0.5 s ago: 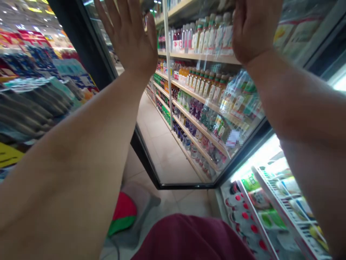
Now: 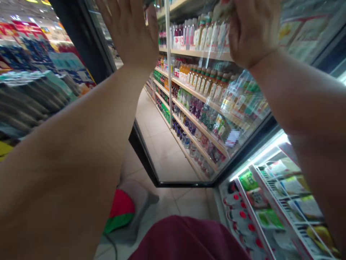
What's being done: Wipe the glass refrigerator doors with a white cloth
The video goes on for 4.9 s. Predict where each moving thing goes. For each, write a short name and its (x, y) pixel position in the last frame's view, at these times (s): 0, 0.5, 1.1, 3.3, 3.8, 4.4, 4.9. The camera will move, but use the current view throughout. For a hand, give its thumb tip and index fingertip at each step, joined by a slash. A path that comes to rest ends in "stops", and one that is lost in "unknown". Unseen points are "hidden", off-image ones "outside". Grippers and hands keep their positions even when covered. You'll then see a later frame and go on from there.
white cloth: (224, 10) (229, 12) (232, 5) hidden hidden (211, 19) (225, 5)
black-framed glass refrigerator door: (187, 74) (189, 72) (189, 72) (187, 76) (189, 76) (190, 76) (198, 73)
left hand: (152, 7)/outside (155, 2)/outside (153, 1)/outside (150, 18)/outside (152, 11)/outside (153, 8)/outside outside
right hand: (229, 28)/outside (241, 14)/outside (243, 17)/outside (215, 35)/(196, 9) (241, 16)/outside (221, 45)/(207, 4) (228, 27)/outside

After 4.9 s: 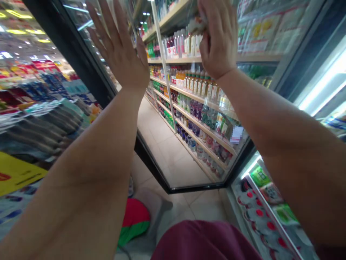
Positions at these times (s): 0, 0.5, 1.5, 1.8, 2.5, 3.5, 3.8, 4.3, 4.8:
white cloth: (198, 23) (206, 7) (209, 9) (189, 35) (195, 14) (190, 18) (184, 31) (190, 23) (197, 23)
black-framed glass refrigerator door: (187, 81) (185, 80) (180, 80) stops
left hand: (134, 34)/(111, 1) (136, 37)/outside (139, 33)/(116, 2) (141, 35)/(115, 1) (137, 36)/(116, 4) (137, 36)/(117, 7) stops
right hand: (205, 40)/(200, 1) (199, 53)/(187, 22) (203, 47)/(192, 20) (191, 73)/(174, 58) (202, 34)/outside (190, 57)/(177, 29) (184, 67)/(169, 49) (188, 52)/(182, 25) (186, 62)/(177, 35)

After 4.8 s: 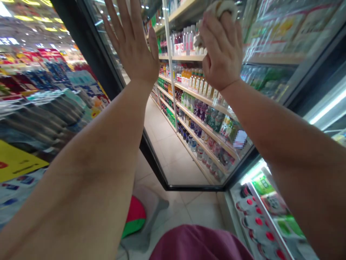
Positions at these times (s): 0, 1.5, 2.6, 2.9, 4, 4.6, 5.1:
white cloth: (220, 13) (212, 16) (237, 17) (252, 21) (202, 58) (211, 34) (216, 17)
black-framed glass refrigerator door: (190, 78) (194, 77) (196, 69) (198, 69) (201, 73) (196, 72) (194, 73)
left hand: (151, 25)/outside (151, 30)/outside (184, 85)/(186, 56) (185, 84)/(187, 54) (184, 84)/(184, 57) stops
right hand: (201, 58)/(194, 27) (203, 59)/(191, 34) (215, 59)/(207, 32) (223, 57)/(221, 27) (204, 86)/(188, 75) (206, 71)/(193, 55) (205, 57)/(199, 30)

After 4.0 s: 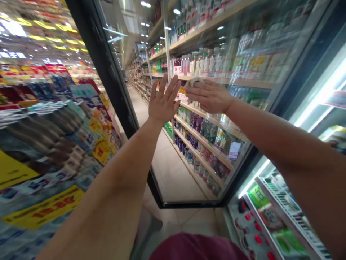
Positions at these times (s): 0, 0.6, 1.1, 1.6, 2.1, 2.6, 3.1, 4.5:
white cloth: (195, 83) (201, 68) (204, 58) (203, 68) (192, 84) (192, 85) (209, 74) (191, 89)
left hand: (181, 101)/(181, 81) (180, 100)/(181, 82) (181, 100)/(180, 82) (179, 100)/(181, 82) (179, 100)/(181, 82) (179, 100)/(180, 82) (179, 101)/(181, 82) (177, 98)/(172, 80)
right hand: (197, 103)/(184, 95) (198, 92)/(188, 81) (197, 83)/(192, 64) (195, 93)/(188, 75) (191, 103)/(179, 93) (193, 102)/(180, 92) (200, 94)/(194, 76) (191, 104)/(179, 95)

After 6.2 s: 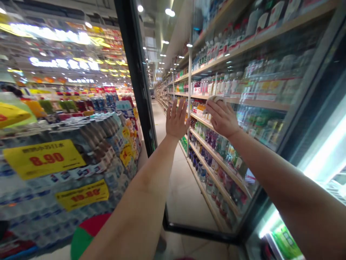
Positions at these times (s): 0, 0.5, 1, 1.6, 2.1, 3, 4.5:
white cloth: (215, 101) (216, 101) (215, 101) (209, 84) (232, 73) (238, 99) (240, 101)
black-framed glass refrigerator door: (215, 112) (214, 114) (214, 114) (218, 112) (219, 112) (221, 111) (223, 111)
right hand: (211, 116)/(203, 105) (212, 117)/(204, 105) (212, 117)/(203, 105) (210, 99)/(200, 86) (223, 92)/(220, 76) (229, 113)/(225, 98) (229, 117)/(227, 103)

